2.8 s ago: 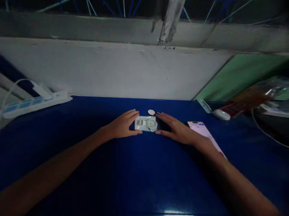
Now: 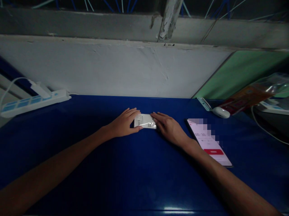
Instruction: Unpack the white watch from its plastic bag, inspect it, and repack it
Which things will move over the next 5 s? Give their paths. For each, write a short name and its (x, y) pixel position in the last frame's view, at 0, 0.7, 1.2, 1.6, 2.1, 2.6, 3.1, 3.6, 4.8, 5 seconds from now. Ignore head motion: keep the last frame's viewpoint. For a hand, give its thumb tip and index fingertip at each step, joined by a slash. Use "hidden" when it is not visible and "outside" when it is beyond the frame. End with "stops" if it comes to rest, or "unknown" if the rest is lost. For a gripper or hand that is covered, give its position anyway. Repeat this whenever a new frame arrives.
white wristwatch: hidden hidden hidden (155, 121) (158, 120) (163, 101) (146, 95) (144, 101) (146, 97) (146, 99)
left hand: (141, 128)/(142, 113) (139, 127)/(142, 112) (141, 128)/(146, 114) (141, 126)/(143, 114) (141, 127)/(144, 115) (140, 127)/(144, 112) (149, 118)/(151, 120) (150, 118)/(153, 125) (148, 114)/(150, 117) (149, 115)/(154, 119)
right hand: (155, 120)/(150, 114) (157, 122)/(151, 119) (153, 127)/(150, 121) (158, 125)/(155, 117) (159, 121)/(154, 119) (164, 79)/(161, 92) (138, 87)/(133, 88) (143, 90)/(130, 98) (146, 88)/(139, 92) (143, 87)/(142, 94)

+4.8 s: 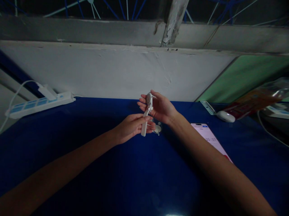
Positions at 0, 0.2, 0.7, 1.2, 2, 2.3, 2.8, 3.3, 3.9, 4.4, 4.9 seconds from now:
white wristwatch: (149, 100) (149, 102) (150, 103) (156, 98) (145, 105) (145, 107) (147, 112) (149, 113) (141, 109) (157, 118) (160, 122)
clear plastic bag with white card and round tag: (151, 127) (151, 127) (151, 127) (151, 127) (151, 127) (151, 127) (151, 127) (151, 127) (151, 127) (146, 125) (145, 123)
left hand: (151, 117)/(153, 120) (152, 118)/(157, 122) (152, 122)/(157, 127) (142, 109)/(154, 124) (149, 115)/(153, 115) (150, 116)/(155, 121) (155, 122)/(156, 128) (155, 123)/(158, 132) (145, 116)/(143, 118) (148, 133)/(149, 116) (144, 128)/(146, 117)
right hand: (149, 91)/(142, 95) (147, 90)/(145, 97) (142, 100)/(136, 98) (158, 91)/(146, 91) (139, 98)/(138, 106) (138, 100)/(137, 106) (141, 96)/(134, 102) (143, 95)/(133, 100) (140, 99)/(137, 105) (165, 123)/(158, 118) (167, 128)/(162, 122)

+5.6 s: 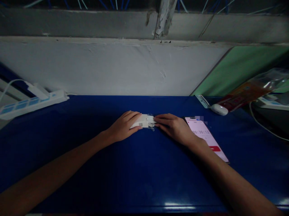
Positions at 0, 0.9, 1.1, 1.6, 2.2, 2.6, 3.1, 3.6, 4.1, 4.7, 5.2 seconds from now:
right hand: (157, 125)/(152, 121) (147, 134)/(144, 127) (150, 134)/(147, 122) (155, 122)/(149, 116) (149, 134)/(145, 118) (144, 141)/(146, 118) (142, 140)/(144, 118) (149, 127)/(143, 122) (148, 128)/(141, 125) (151, 124)/(144, 120) (157, 116)/(155, 115)

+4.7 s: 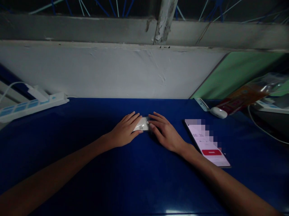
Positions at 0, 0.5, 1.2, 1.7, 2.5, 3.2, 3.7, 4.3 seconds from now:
clear plastic bag with white card and round tag: (142, 124) (146, 121) (146, 130) (147, 128) (146, 128) (144, 124) (145, 124) (146, 122)
left hand: (142, 131)/(143, 118) (139, 125)/(147, 116) (142, 140)/(144, 114) (143, 139)/(144, 118) (143, 141)/(142, 116) (139, 133)/(141, 116) (141, 133)/(139, 116) (140, 127)/(143, 119)
right hand: (152, 127)/(144, 123) (158, 119)/(155, 118) (155, 122)/(151, 115) (149, 141)/(149, 115) (151, 140)/(152, 115) (155, 133)/(153, 115) (155, 134)/(153, 117) (155, 130)/(150, 120)

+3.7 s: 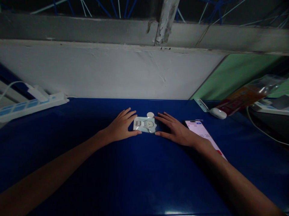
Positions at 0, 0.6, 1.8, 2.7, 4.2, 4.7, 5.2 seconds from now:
white wristwatch: (149, 124) (150, 122) hidden hidden (155, 124) (155, 125) (173, 102)
left hand: (141, 134)/(139, 117) (140, 127)/(143, 119) (141, 135)/(140, 116) (140, 133)/(142, 118) (142, 130)/(146, 118) (142, 132)/(146, 121) (144, 131)/(145, 117)
right hand: (156, 135)/(154, 117) (156, 130)/(151, 121) (155, 135)/(154, 117) (158, 125)/(150, 118) (160, 127)/(156, 122) (158, 127)/(151, 122) (174, 88)/(166, 99)

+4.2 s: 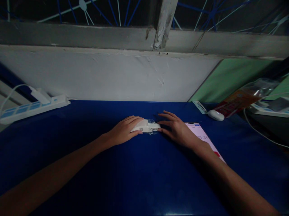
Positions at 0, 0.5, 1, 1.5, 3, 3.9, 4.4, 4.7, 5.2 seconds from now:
white wristwatch: (154, 126) (154, 127) (171, 104) (150, 98) (144, 107) (145, 108) (157, 99) (146, 108) (142, 114)
clear plastic bag with white card and round tag: (143, 126) (142, 127) (142, 127) (135, 122) stops
left hand: (142, 132)/(145, 120) (142, 134)/(145, 123) (143, 133)/(144, 119) (151, 124)/(153, 129) (149, 126)/(153, 131) (149, 127)/(154, 132) (133, 108)/(151, 122) (143, 114)/(151, 120) (149, 123)/(152, 125)
right hand: (159, 128)/(156, 123) (157, 128)/(151, 124) (172, 91)/(164, 101) (142, 97)/(137, 95) (138, 100)/(132, 103) (145, 97)/(132, 102) (159, 87)/(157, 91) (140, 96)/(138, 104) (136, 103)/(135, 112)

